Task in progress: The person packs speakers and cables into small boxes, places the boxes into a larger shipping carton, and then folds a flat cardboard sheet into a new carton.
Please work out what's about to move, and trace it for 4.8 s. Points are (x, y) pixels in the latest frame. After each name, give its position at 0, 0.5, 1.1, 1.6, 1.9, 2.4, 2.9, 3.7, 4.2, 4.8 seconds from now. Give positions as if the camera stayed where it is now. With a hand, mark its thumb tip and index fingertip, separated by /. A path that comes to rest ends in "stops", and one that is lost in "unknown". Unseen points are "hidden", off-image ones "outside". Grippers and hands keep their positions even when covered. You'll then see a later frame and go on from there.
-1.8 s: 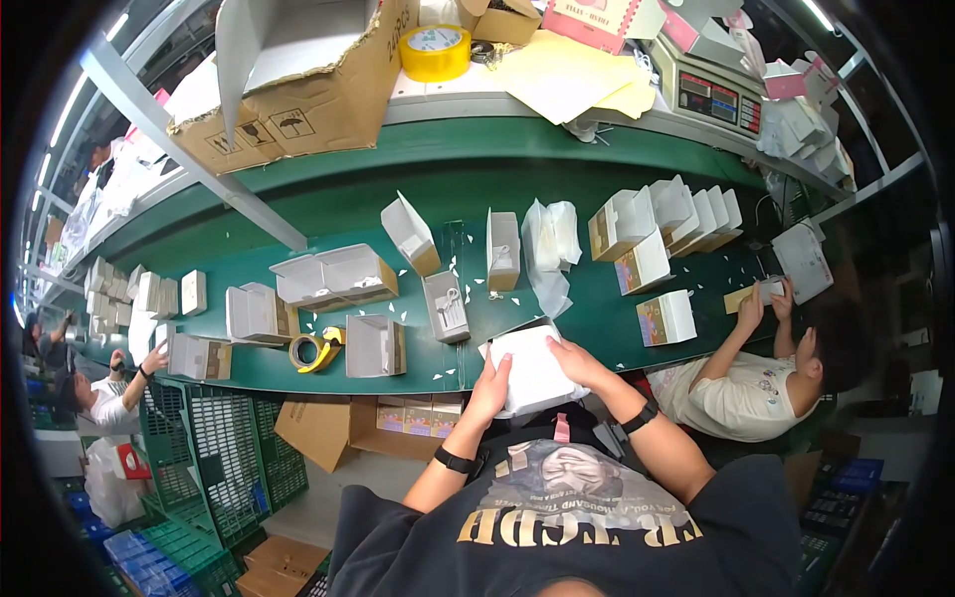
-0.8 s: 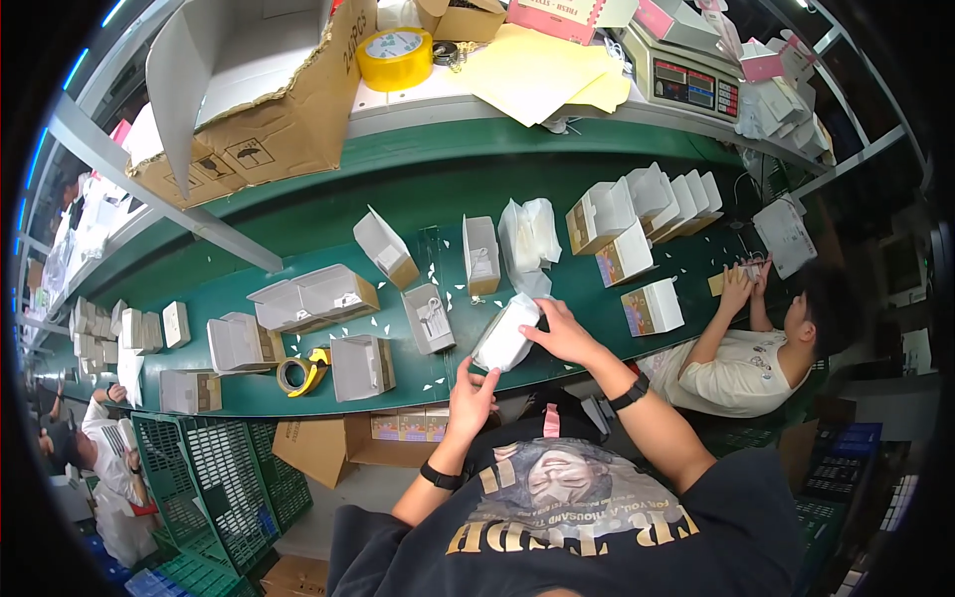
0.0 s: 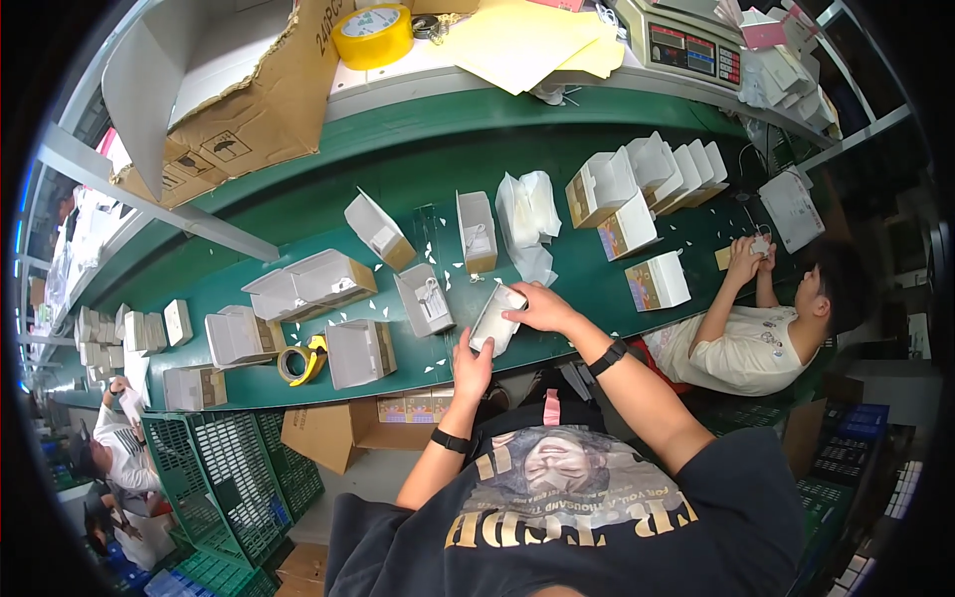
small printed speaker box: (494, 327) (493, 325) (493, 308) (483, 304) (489, 312) (489, 308) (491, 306) (497, 308) (496, 309) (512, 314)
left hand: (490, 338)/(466, 327) (485, 339)/(464, 329) (507, 313)/(506, 310) (489, 329)/(489, 312) (525, 343)/(520, 308) (498, 333)/(483, 304) (488, 333)/(471, 313) (490, 330)/(469, 298) (502, 344)/(493, 316) (511, 337)/(507, 324)
right hand: (504, 313)/(512, 285) (510, 318)/(516, 294) (521, 322)/(521, 310) (520, 315)/(523, 303) (521, 309)/(523, 297) (530, 314)/(532, 289) (515, 337)/(525, 296) (533, 326)/(544, 299) (521, 337)/(525, 311) (521, 334)/(530, 316)

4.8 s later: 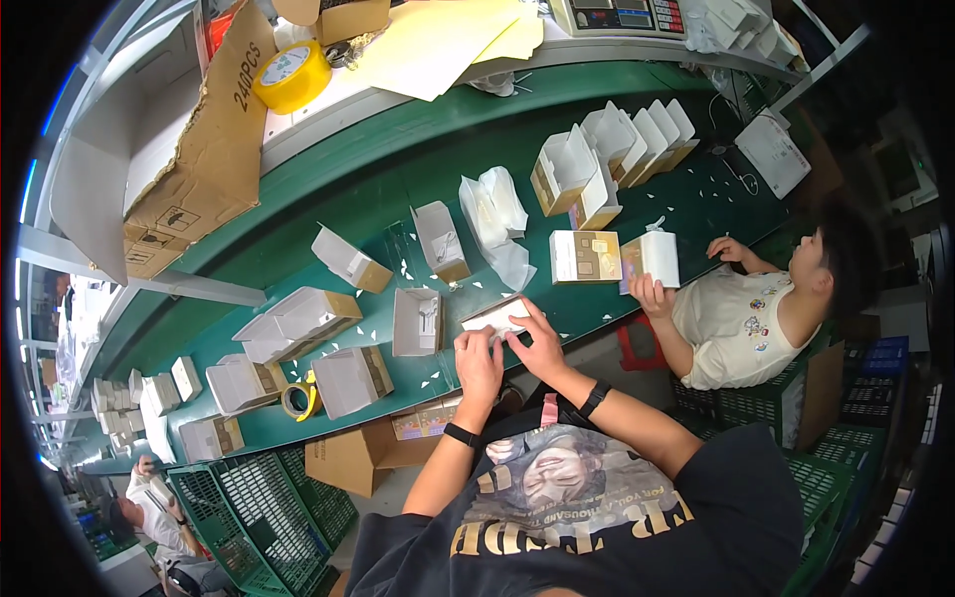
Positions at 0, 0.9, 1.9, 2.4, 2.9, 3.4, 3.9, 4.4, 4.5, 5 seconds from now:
left hand: (497, 341)/(490, 328) (485, 335)/(481, 321) (457, 346)/(449, 332) (483, 327)/(481, 313) (488, 346)/(484, 320) (491, 348)/(493, 322) stops
right hand: (507, 336)/(514, 316) (514, 316)/(497, 295) (510, 305)/(503, 288) (518, 315)/(511, 302) (523, 328)/(512, 309) (520, 336)/(502, 314) stops

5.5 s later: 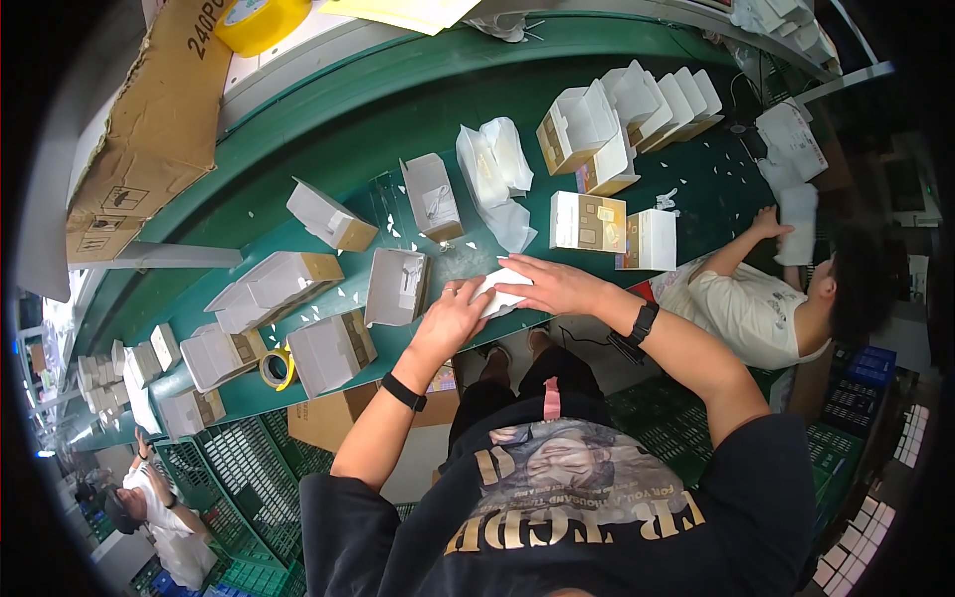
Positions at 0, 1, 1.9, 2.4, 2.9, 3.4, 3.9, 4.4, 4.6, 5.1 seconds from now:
small printed speaker box: (501, 291) (492, 290) (510, 298) (509, 298) (513, 293) (518, 285) (469, 422) (389, 389) stops
left hand: (483, 316)/(492, 289) (485, 319)/(494, 294) (512, 331)/(503, 300) (518, 331)/(504, 300) (524, 327)/(505, 298) (539, 301)/(515, 280) (434, 407)/(419, 397) (538, 521)/(542, 519) (543, 525)/(546, 521) (487, 508)/(490, 503)
right hand: (521, 305)/(499, 286) (522, 307)/(501, 287) (520, 307)/(520, 324) (521, 313)/(535, 332) (524, 315)/(537, 329) (576, 304)/(572, 308) (491, 397)/(478, 372) (400, 382)/(410, 369) (393, 385)/(400, 381) (402, 374)/(399, 375)

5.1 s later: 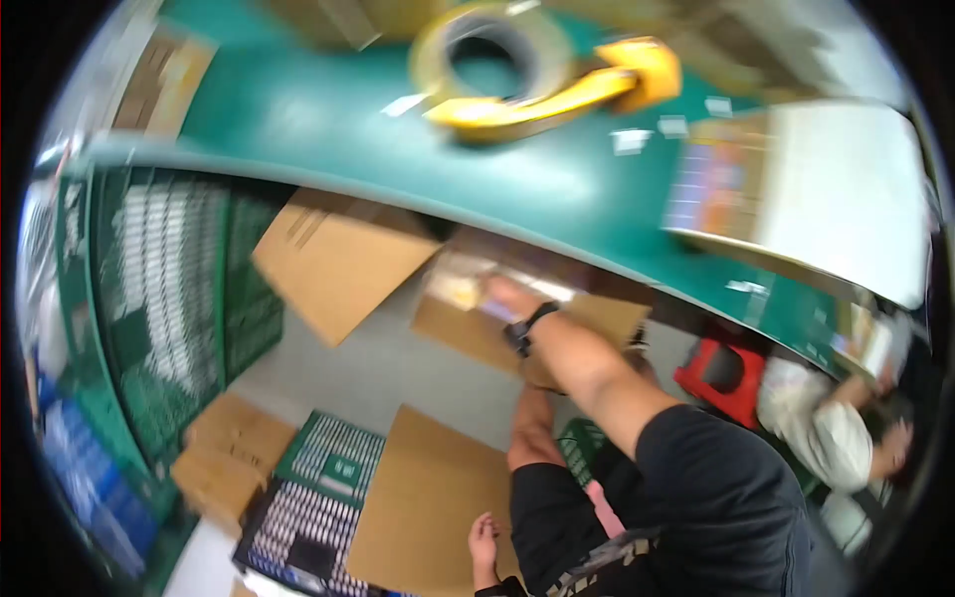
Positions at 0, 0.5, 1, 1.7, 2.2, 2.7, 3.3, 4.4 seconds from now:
small printed speaker box: (848, 336) (848, 336) (832, 353) (595, 408) (492, 320) (495, 310) (485, 315) (485, 315)
small printed speaker box: (862, 340) (862, 340) (862, 340) (862, 340) (862, 340) (862, 340) (862, 340) (794, 317)
small printed speaker box: (856, 341) (856, 341) (856, 341) (856, 341) (856, 341) (856, 341) (856, 341) (702, 342)
left hand: (486, 521)/(490, 515) (462, 432)/(465, 421) (741, 417)/(734, 400) (589, 438)/(555, 426) (484, 494)/(479, 485) (529, 461)/(526, 452) (562, 427)/(561, 422) (806, 354)/(792, 315)
right hand: (474, 290)/(464, 287) (740, 384)/(732, 380) (834, 372)/(842, 367) (629, 417)/(607, 406) (498, 325)/(514, 322) (504, 309)/(509, 312) (631, 402)/(614, 393) (801, 326)/(796, 316)

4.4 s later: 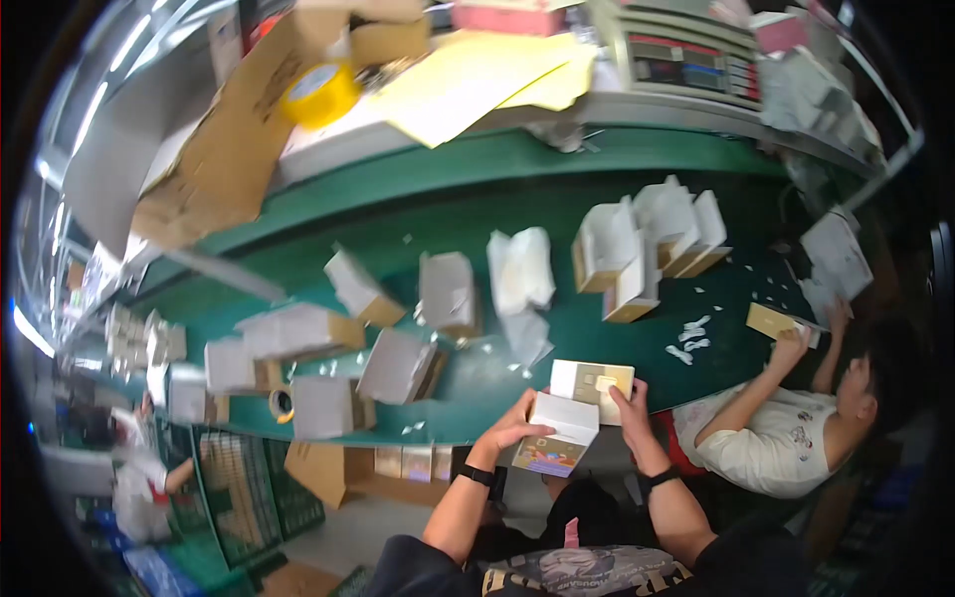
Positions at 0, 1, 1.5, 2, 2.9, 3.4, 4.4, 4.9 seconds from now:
small printed speaker box: (592, 388) (427, 444) (427, 450) (446, 464) (462, 464) (443, 465) stops
small printed speaker box: (555, 436) (424, 584) (430, 590) (432, 583) (420, 574) (407, 532) (453, 430) (453, 430)
left hand: (554, 430)/(547, 399) (383, 577)/(385, 569) (391, 584)/(393, 577) (396, 578)/(398, 573) (394, 575)/(396, 570) (356, 524)/(360, 516) (441, 593)/(441, 594) (413, 559)/(417, 559)
right hand: (611, 389)/(626, 375) (435, 440)/(441, 442) (432, 461)/(430, 433) (446, 459)/(438, 435) (457, 452)/(457, 433) (389, 511)/(384, 500) (430, 481)/(438, 472) (472, 531)/(482, 509)

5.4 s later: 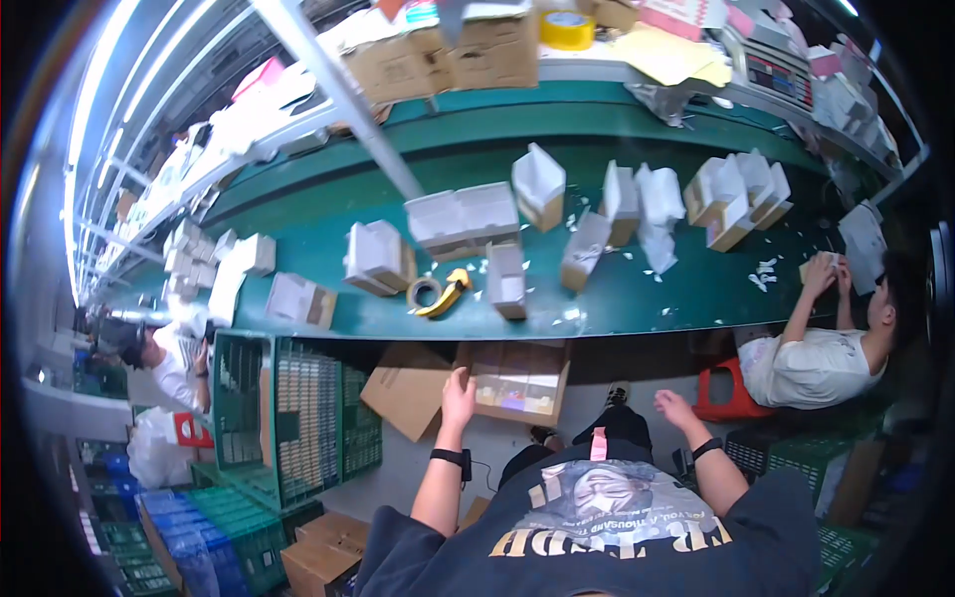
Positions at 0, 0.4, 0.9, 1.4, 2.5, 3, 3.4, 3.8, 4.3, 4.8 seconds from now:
white speaker in foam sleeve: (652, 212) (652, 212) (640, 198) (639, 214) (649, 286) (660, 287) (647, 280) (643, 282) (645, 293) (616, 284)
left hand: (467, 382)/(456, 373) (590, 380)/(587, 373) (601, 329)/(595, 325) (631, 325)/(627, 319) (634, 300)/(635, 276) (640, 298)/(640, 286) (626, 276)/(621, 277) (634, 283)/(621, 279) (638, 308)/(634, 283) (604, 285)/(581, 275)
right hand: (652, 393)/(649, 393) (657, 342)/(656, 338) (632, 222)/(639, 207) (637, 254)/(642, 257) (672, 281)/(669, 270) (687, 282)/(677, 270) (681, 257)/(672, 265) (657, 281)/(658, 271) (663, 291)/(665, 265) (624, 269)/(617, 261)

